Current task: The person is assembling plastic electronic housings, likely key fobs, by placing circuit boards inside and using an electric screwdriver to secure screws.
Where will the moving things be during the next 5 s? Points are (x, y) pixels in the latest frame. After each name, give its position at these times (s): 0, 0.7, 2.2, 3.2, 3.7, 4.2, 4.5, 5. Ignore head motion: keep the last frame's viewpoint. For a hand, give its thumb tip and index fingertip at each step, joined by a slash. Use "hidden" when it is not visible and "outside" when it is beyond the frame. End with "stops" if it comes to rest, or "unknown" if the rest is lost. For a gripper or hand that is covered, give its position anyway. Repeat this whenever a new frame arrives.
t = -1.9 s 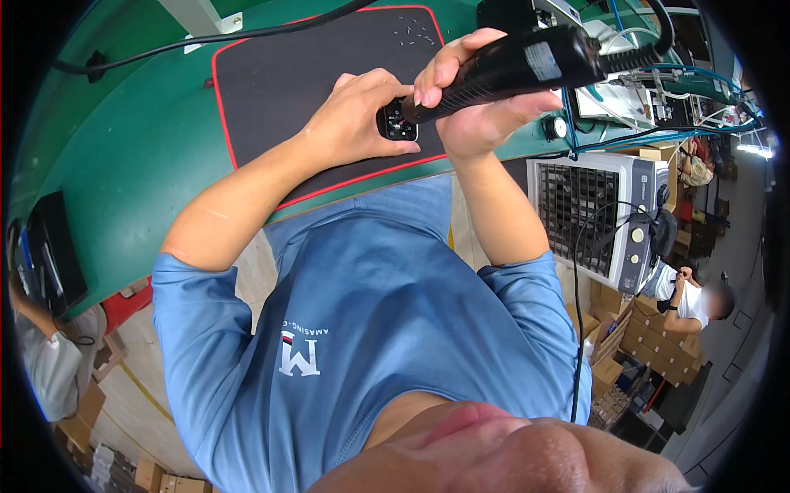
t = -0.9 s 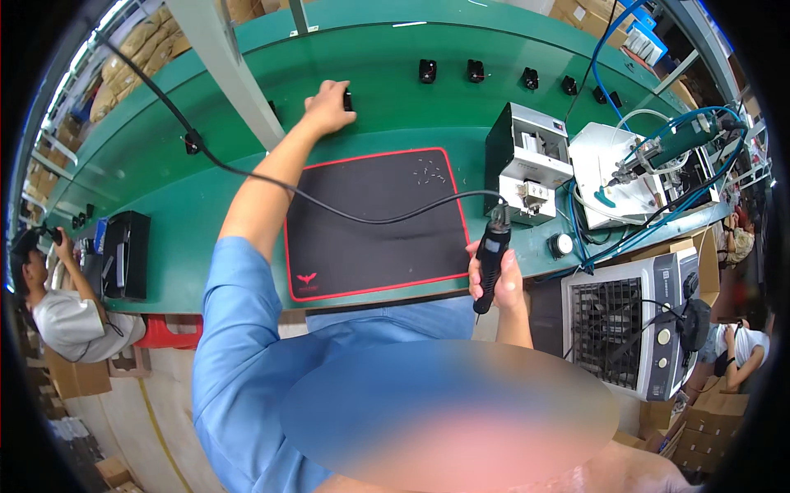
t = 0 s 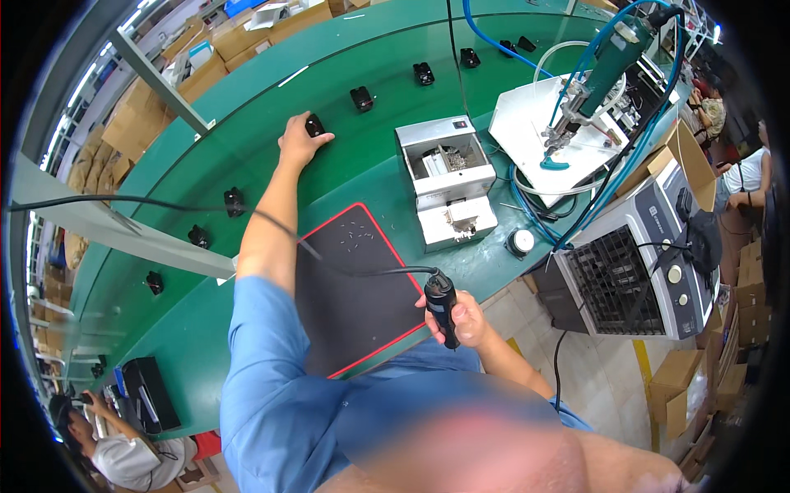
black electric screwdriver: (442, 308) (531, 201) (397, 260) (391, 257) (386, 267) (383, 267) stops
black plastic housing: (314, 126) (348, 312) stops
left hand: (330, 137)/(306, 112) (374, 324)/(355, 267) (383, 320)/(360, 274) stops
right hand: (463, 307)/(417, 301) (582, 200)/(504, 157) (480, 266)/(356, 222) (460, 265)/(358, 222) (461, 280)/(352, 229) (455, 282)/(348, 231) (455, 285)/(344, 233) (445, 284)/(346, 233)

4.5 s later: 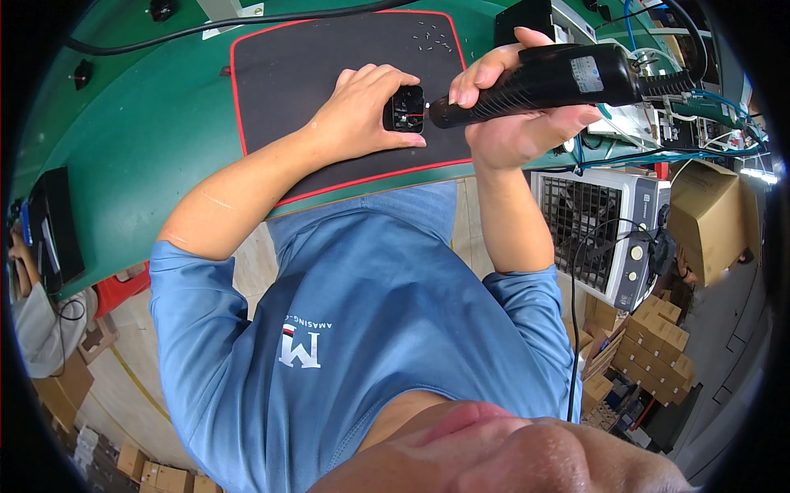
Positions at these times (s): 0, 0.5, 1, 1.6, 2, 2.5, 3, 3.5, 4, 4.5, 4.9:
black electric screwdriver: (538, 84) (527, 82) (517, 76) (521, 78) (520, 76) (530, 78) (533, 79) (532, 74) (531, 84) (566, 88) (661, 109)
right hand: (609, 143)/(521, 28) (595, 137)/(508, 28) (585, 126)/(492, 27) (589, 134)/(496, 26) (588, 130)/(495, 24) (596, 137)/(507, 22) (598, 138)/(510, 23) (588, 129)/(492, 31) (587, 138)/(492, 36) (624, 140)/(538, 29) (686, 147)/(657, 77)

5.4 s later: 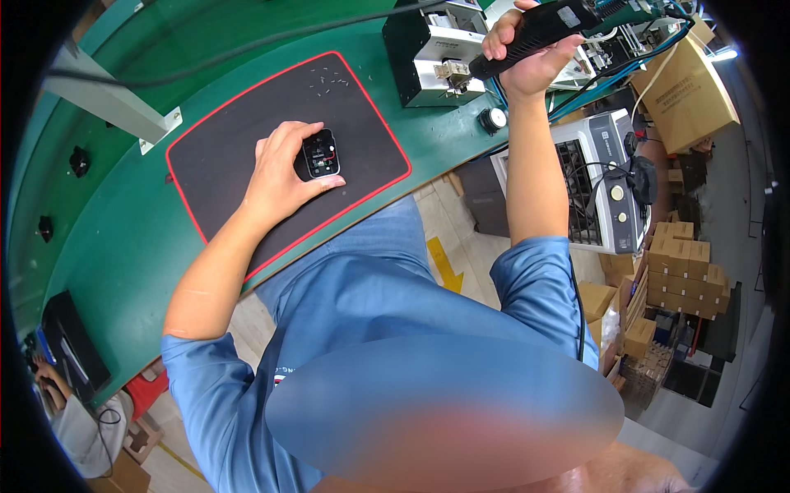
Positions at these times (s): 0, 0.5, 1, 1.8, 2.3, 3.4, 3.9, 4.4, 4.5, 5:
black electric screwdriver: (537, 33) (485, 69) (393, 78) (374, 58) (394, 152) (393, 157) (396, 157) (553, 61) (547, 49) (533, 33)
black plastic housing: (318, 155) (323, 158) (321, 164) (319, 161) (256, 124) hidden (153, 77) stops
black plastic housing: hidden hidden hidden hidden outside (224, 6) (310, 100) (325, 157) stops
left hand: (336, 185)/(320, 127) (341, 186)/(328, 128) (346, 189)/(328, 132) (331, 190)/(320, 131) (273, 137)/(252, 90) (220, 22)/outside (289, 140)/(278, 87) (334, 194)/(322, 128) stops
right hand: (582, 44)/(519, 6) (569, 103)/(465, 19) (484, 100)/(356, 37) (437, 65)/(330, 26) (410, 115)/(358, 150) (405, 125)/(355, 163) (412, 129)/(357, 164) (606, 79)/(541, 24) (601, 66)/(545, 15) (583, 47)/(516, 5)

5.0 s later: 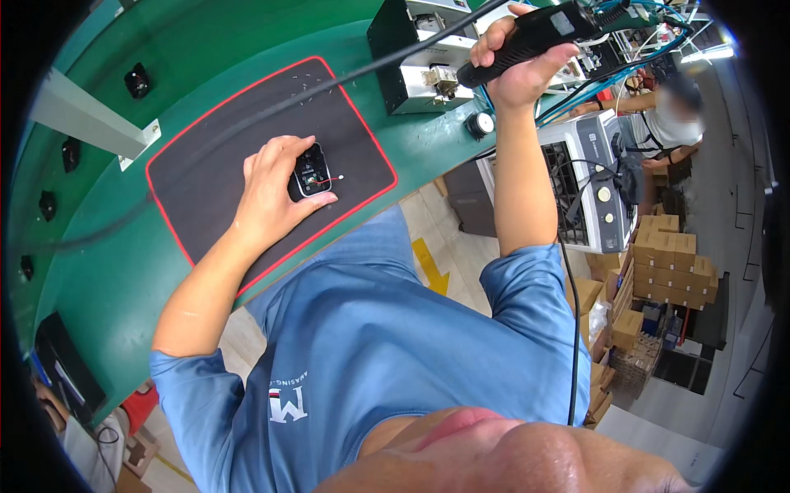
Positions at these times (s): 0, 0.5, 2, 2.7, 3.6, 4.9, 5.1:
black electric screwdriver: (528, 39) (488, 94) (570, 55) (534, 45) (393, 91) (413, 175) (410, 173)
black plastic housing: (311, 171) (306, 172) (312, 168) (311, 168) (312, 174) (207, 75) (192, 34)
left hand: (326, 201)/(312, 138) (331, 198)/(312, 137) (326, 193)/(315, 134) (327, 197)/(314, 136) (338, 196)/(322, 138) (218, 90)/(201, 45) (194, 49)/(183, 15)
right hand: (580, 56)/(512, 9) (598, 131)/(478, 14) (618, 73)/(574, 18) (585, 59)/(520, 15) (486, 114)/(361, 46) (438, 144)/(380, 173) (432, 146)/(379, 173)

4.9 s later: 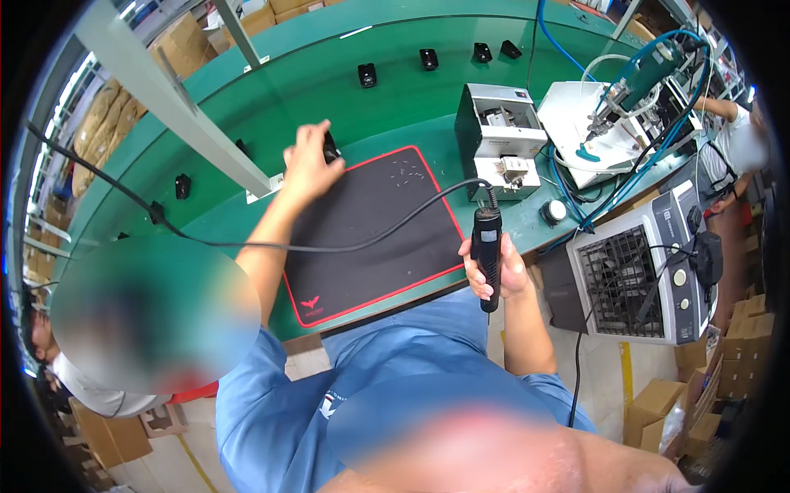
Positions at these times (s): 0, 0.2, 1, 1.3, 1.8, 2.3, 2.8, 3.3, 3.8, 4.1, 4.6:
black electric screwdriver: (488, 256) (487, 254) (479, 256) (478, 257) (483, 251) (487, 245) (647, 210) (495, 244) (475, 245) stops
black plastic housing: (328, 148) (318, 109) (285, 122) stops
black plastic housing: (367, 75) (367, 75) (355, 81) (369, 128) (399, 245) (397, 240) stops
left hand: (337, 162)/(324, 121) (320, 122)/(310, 90) (358, 95)/(350, 66) (374, 147)/(371, 106) (399, 266)/(408, 212) (400, 262)/(409, 208) unknown
right hand: (511, 229)/(460, 251) (507, 232)/(460, 252) (494, 230)/(447, 258) (492, 231)/(446, 260) (501, 224)/(451, 248) (504, 216)/(456, 241) (680, 204)/(664, 177) (511, 210)/(463, 231) (482, 216)/(446, 236) (494, 215)/(452, 233) (495, 217)/(451, 234)

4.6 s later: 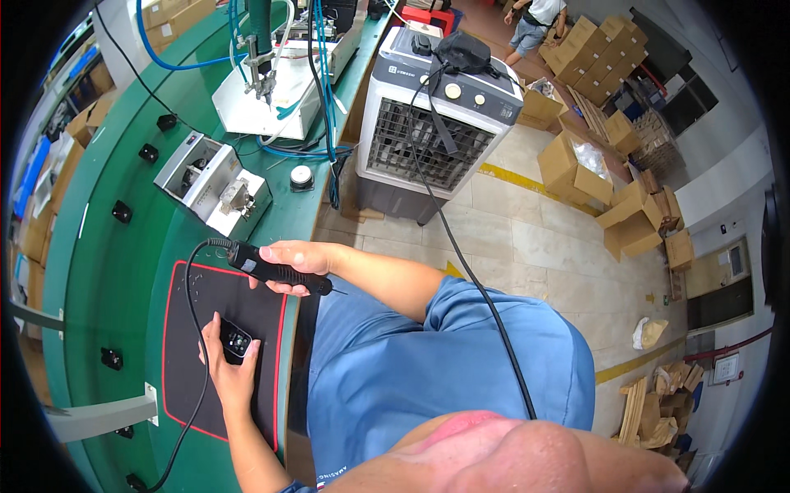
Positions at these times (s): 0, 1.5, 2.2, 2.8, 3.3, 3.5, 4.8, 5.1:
black electric screwdriver: (279, 271) (232, 120) (197, 259) (200, 269) (203, 278) (202, 276) (226, 124) (190, 231)
black plastic housing: (235, 340) (242, 332) (242, 325) stops
left hand: (252, 346)/(215, 313) (268, 339)/(223, 307) (267, 329)/(222, 307) stops
right hand: (260, 245)/(257, 289) (247, 74)/(204, 103) (212, 217)/(160, 248) (230, 231)/(169, 267) (238, 248)/(175, 278) (233, 243)/(172, 275) (246, 88)/(205, 111) (208, 192)/(153, 219)

